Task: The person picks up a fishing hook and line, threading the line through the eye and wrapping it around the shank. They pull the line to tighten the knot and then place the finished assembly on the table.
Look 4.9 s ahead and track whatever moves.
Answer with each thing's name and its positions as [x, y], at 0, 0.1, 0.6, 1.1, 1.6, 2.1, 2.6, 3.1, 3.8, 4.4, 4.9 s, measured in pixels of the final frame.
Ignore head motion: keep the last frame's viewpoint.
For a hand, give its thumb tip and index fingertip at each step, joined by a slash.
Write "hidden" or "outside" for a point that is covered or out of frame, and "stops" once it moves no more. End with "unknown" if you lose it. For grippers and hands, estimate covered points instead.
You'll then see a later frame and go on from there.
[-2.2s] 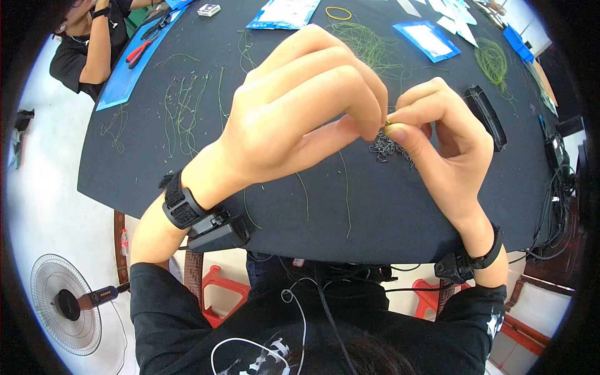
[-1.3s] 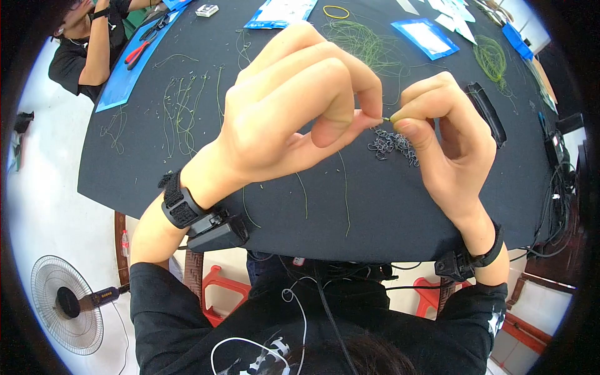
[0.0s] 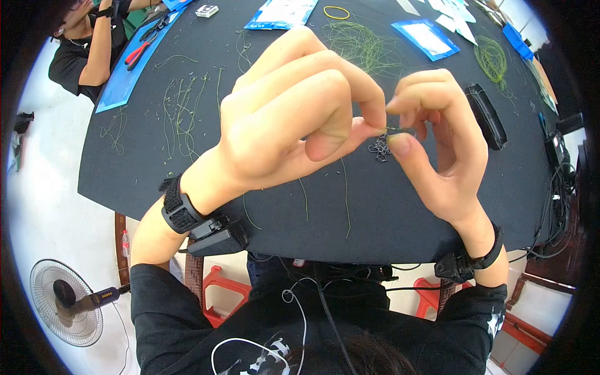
green fishing line: [392, 128] [391, 128] [388, 129] [389, 123] [388, 119] [392, 133] [388, 170] [394, 130] [386, 125] [431, 139] [383, 130]
right hand: [396, 133]/[399, 111] [396, 133]/[400, 110] [395, 133]/[397, 121] [398, 128]/[401, 120] [400, 126]/[396, 118] [411, 124]/[403, 113] [384, 174]/[391, 152] [404, 134]/[411, 123] [397, 129]/[397, 117] [468, 47]/[464, 41] [481, 47]/[479, 40]

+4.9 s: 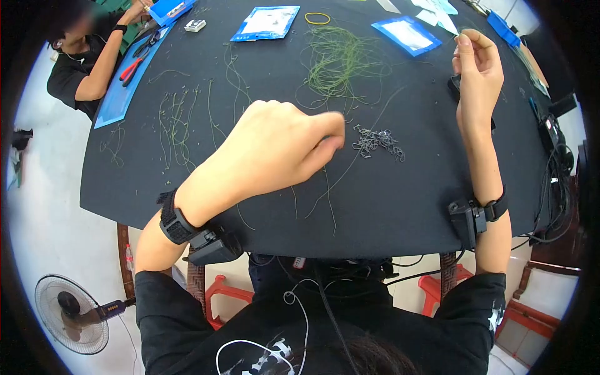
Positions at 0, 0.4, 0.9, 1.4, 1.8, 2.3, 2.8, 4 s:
green fishing line: [372, 128] [377, 126] [379, 126] [373, 129] [357, 144] [353, 150] [350, 152] [343, 158]
small dark fishing hook: hidden hidden [358, 147] [346, 96] [361, 93] [363, 103] [361, 114] [366, 106]
left hand: [326, 143]/[320, 142] [339, 161]/[347, 148] [337, 159]/[349, 147] [335, 98]/[336, 93] [349, 99]/[350, 94] [358, 119]/[356, 114] [354, 124]/[353, 126] [359, 110]/[367, 107]
right hand: [462, 38]/[459, 32] [459, 36]/[456, 29] [451, 38]/[446, 30] [413, 58]/[401, 50] [376, 101]/[374, 89] [373, 103]/[372, 94] [368, 108]/[368, 100] [374, 106]/[373, 95]

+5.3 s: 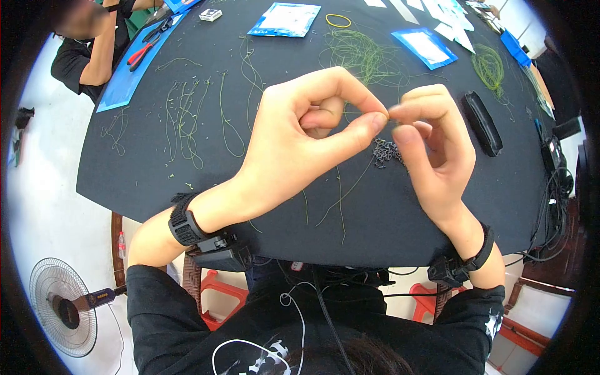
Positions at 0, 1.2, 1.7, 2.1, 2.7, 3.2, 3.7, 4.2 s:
green fishing line: [367, 167] [412, 125] [394, 135] [396, 135] [396, 138] [397, 144] [404, 145] [406, 142]
small dark fishing hook: [389, 116] [387, 121] [389, 129] [386, 129] [387, 132] [385, 123] [389, 132] [392, 138]
left hand: [370, 124]/[368, 114] [367, 125]/[369, 114] [360, 130]/[373, 122] [358, 129]/[365, 126] [359, 136]/[368, 131] [357, 125]/[361, 122] [357, 133]/[364, 130] [356, 140]/[364, 135]
right hand: [396, 124]/[395, 107] [497, 68]/[482, 53] [414, 127]/[427, 97] [416, 133]/[430, 109] [415, 136]/[422, 116] [421, 116]/[420, 105] [432, 137]/[438, 129] [427, 151]/[436, 143]

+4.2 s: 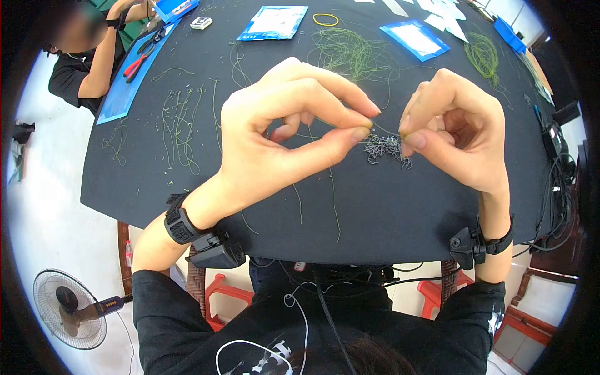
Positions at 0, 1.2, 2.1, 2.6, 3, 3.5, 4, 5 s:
green fishing line: [386, 132] [378, 124] [378, 128] [357, 140] [358, 136] [378, 116] [362, 142] [361, 147]
small dark fishing hook: [372, 129] [367, 116] [370, 128] [370, 130] [363, 117] [386, 152] [367, 115] [369, 114]
left hand: [336, 134]/[342, 129] [338, 121]/[347, 114] [342, 132]/[352, 129] [336, 132]/[344, 124] [335, 117]/[344, 111] [356, 157]/[368, 147] [336, 119]/[348, 112] [342, 120]/[348, 112]
right hand: [409, 140]/[418, 131] [399, 128]/[401, 112] [398, 146]/[391, 141] [355, 157]/[358, 155] [365, 161]/[360, 157] [378, 114]/[377, 114] [362, 175]/[366, 174] [367, 162]/[369, 176]

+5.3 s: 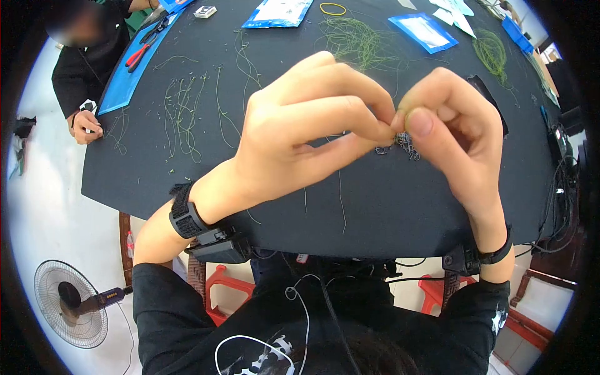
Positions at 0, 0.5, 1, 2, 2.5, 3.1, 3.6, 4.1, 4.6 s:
green fishing line: [398, 114] [392, 134] [397, 124] [381, 140] [397, 113] [365, 138] [383, 130] [400, 112] [364, 132]
small dark fishing hook: [396, 137] [396, 132] [388, 128] [380, 110] [393, 136] [380, 110] [381, 113] [394, 140] [374, 101]
left hand: [366, 139]/[383, 131] [357, 130]/[363, 120] [356, 116]/[368, 117] [343, 107]/[354, 106] [359, 134]/[374, 130] [343, 109]/[351, 103] [346, 111]/[362, 107] [356, 135]/[374, 128] [340, 97]/[343, 91]
right hand: [416, 114]/[404, 123] [366, 143]/[371, 147] [395, 130]/[389, 144] [377, 167]/[382, 166] [407, 99]/[398, 99] [359, 162]/[360, 166] [382, 150]/[374, 144] [409, 91]/[406, 91] [362, 156]/[363, 160]

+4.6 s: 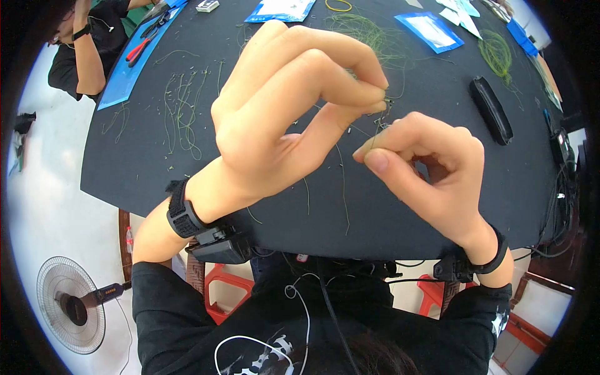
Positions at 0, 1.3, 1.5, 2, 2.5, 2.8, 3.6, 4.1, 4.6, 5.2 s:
green fishing line: [376, 133] [393, 105] [394, 110] [392, 112] [390, 110] [403, 114] [392, 129] [353, 108] [353, 94] [395, 114]
small dark fishing hook: [387, 101] [387, 94] [390, 99] [389, 100] [385, 103] [395, 115] [393, 132] [344, 35] [335, 26] [393, 176]
left hand: [351, 96]/[356, 90] [340, 85]/[354, 80] [343, 91]/[356, 83] [348, 95]/[359, 83] [343, 98]/[366, 89] [353, 111]/[371, 101] [366, 123]/[377, 116] [329, 41]/[338, 36] [322, 30]/[329, 33] [383, 173]/[382, 167]
right hand: [372, 158]/[373, 162] [420, 135]/[416, 102] [415, 135]/[408, 101] [414, 141]/[406, 106] [414, 134]/[396, 108] [423, 116]/[406, 111] [386, 115]/[371, 134] [363, 138]/[353, 158] [358, 136]/[342, 156] [408, 78]/[400, 74]

